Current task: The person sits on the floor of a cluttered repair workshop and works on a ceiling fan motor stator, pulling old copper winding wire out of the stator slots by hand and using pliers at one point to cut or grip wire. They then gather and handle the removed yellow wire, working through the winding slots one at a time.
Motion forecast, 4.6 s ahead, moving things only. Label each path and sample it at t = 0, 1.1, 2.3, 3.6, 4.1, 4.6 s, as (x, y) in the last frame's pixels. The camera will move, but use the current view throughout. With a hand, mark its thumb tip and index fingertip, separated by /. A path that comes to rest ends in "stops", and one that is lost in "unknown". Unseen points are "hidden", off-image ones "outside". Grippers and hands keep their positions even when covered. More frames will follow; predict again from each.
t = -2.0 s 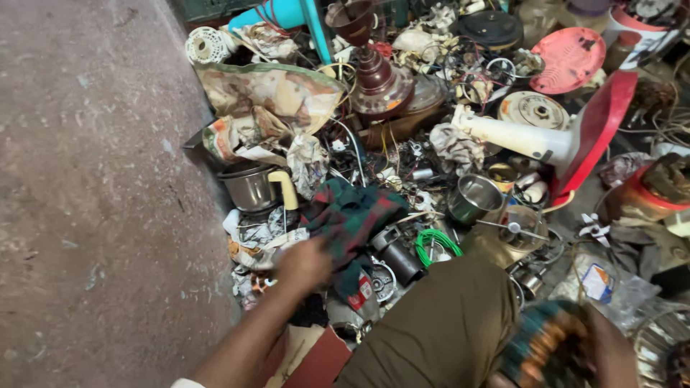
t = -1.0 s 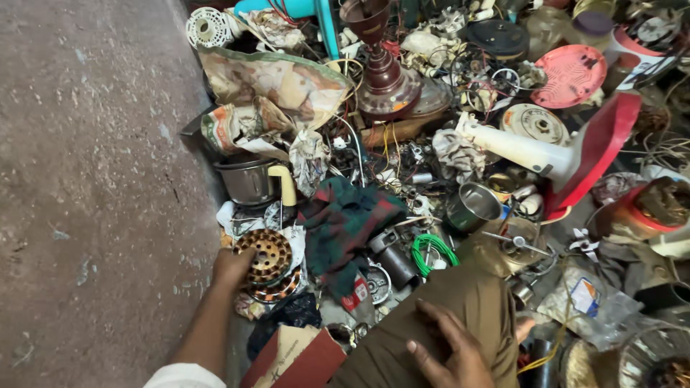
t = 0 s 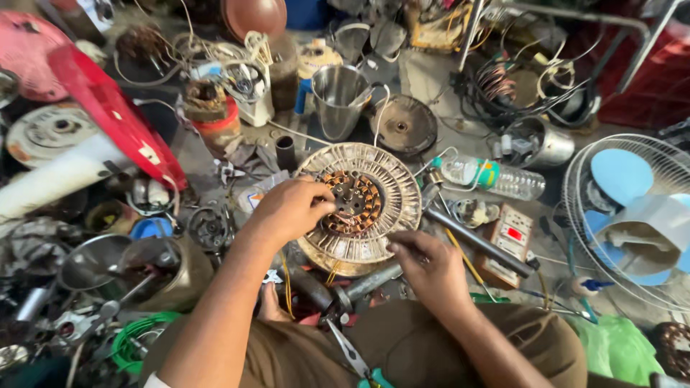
left hand: (334, 206)/(331, 197) (343, 218)/(336, 217) (341, 219)/(338, 215) (333, 216)/(331, 213) (340, 220)/(336, 218) (333, 217)/(336, 208)
right hand: (394, 247)/(392, 235) (352, 231)/(353, 220) (350, 232)/(352, 224) (344, 234)/(348, 216) (346, 237)/(351, 230) (344, 233)/(348, 227)

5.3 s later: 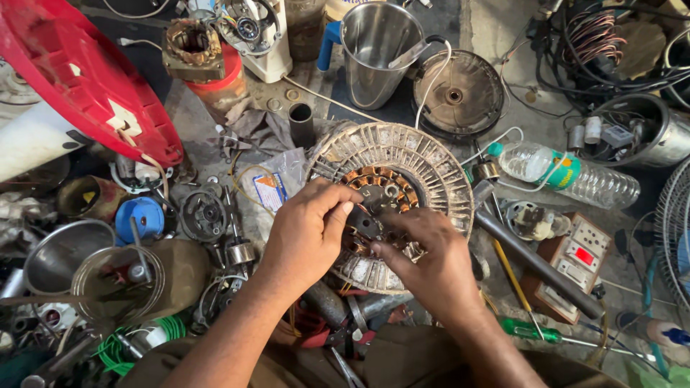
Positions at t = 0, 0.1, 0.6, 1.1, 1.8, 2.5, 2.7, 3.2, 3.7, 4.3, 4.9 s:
left hand: (347, 202)/(353, 197) (349, 204)/(354, 199) (351, 212)/(354, 205) (359, 221)/(368, 215) (384, 247)/(382, 224) (390, 240)/(389, 226) (392, 242)/(392, 217) (391, 238)/(388, 219) (390, 233)/(386, 219) (387, 235)/(392, 221) (386, 223)/(384, 212)
right hand: (382, 248)/(387, 224) (383, 239)/(387, 228) (392, 243)/(398, 233) (395, 242)/(395, 233) (400, 244)/(405, 239) (411, 228)/(409, 232) (410, 226)/(415, 227) (410, 228)/(411, 222) (417, 223)/(416, 216) (407, 225)/(407, 221) (411, 219)/(408, 215)

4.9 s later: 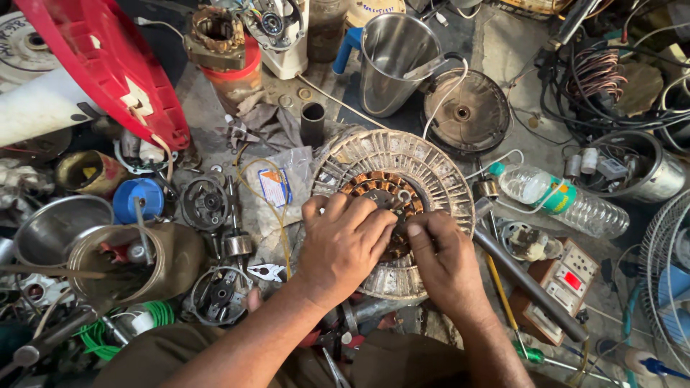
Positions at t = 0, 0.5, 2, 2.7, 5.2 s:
left hand: (391, 229)/(391, 218) (392, 229)/(392, 218) (381, 210)/(377, 207) (386, 220)/(386, 213) unknown
right hand: (414, 227)/(412, 224) (411, 230)/(412, 227) (394, 235)/(396, 230) (392, 238)/(399, 227) outside

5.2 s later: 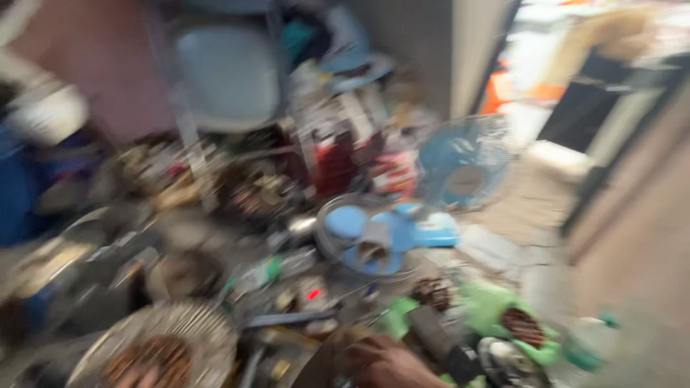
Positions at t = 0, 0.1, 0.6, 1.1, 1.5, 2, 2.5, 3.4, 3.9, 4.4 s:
red-handled wire cutter: hidden hidden (364, 370) outside (198, 385) (192, 386) (220, 371) (190, 386) (190, 386) (197, 387)
right hand: outside/(355, 378) outside/(359, 372) outside/(361, 334) outside/(220, 360) outside/(204, 349) outside/(200, 343) outside/(229, 335) outside/(190, 341) outside/(190, 351) outside/(203, 357)

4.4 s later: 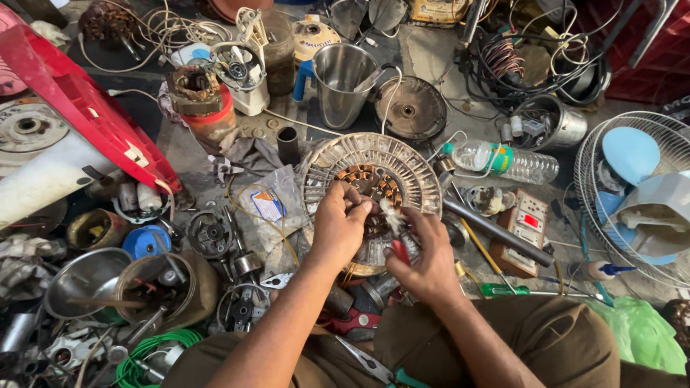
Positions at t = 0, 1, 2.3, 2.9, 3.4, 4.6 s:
red-handled wire cutter: (397, 235) (365, 305) stops
thin yellow wire: (282, 234) (282, 234) (291, 250) (297, 267) (299, 265) hidden
left hand: (368, 201)/(357, 199) (362, 194)/(358, 195) (255, 167)/(254, 159) (286, 255)/(272, 255) (301, 213)/(293, 218) (345, 176)/(342, 167)
right hand: (393, 253)/(410, 209) (376, 214)/(374, 211) (471, 209)/(472, 198) (454, 252)/(455, 244) (452, 252)/(452, 243) outside

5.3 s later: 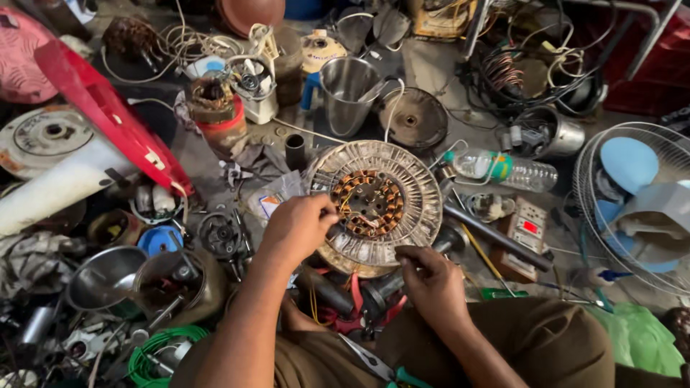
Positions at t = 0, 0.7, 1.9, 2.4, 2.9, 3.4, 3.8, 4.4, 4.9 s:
green-handled needle-nose pliers: (386, 371) (386, 371) hidden (382, 369) (390, 372) (412, 285) (407, 281) (398, 277) (364, 361)
left hand: (339, 215)/(332, 210) (360, 230)/(361, 220) (367, 217)/(363, 213) (364, 225)/(362, 214) (365, 229)/(358, 221) (364, 230)/(359, 223) (366, 226)/(361, 219) (361, 224)/(355, 218) (367, 224)/(361, 219)
right hand: (405, 263)/(401, 250) (370, 233)/(377, 223) (374, 233)/(378, 217) (403, 372)/(384, 349) outside/(416, 380) (431, 329)/(411, 311) (436, 321)/(413, 315) (427, 324)/(414, 312) (434, 365)/(423, 342)

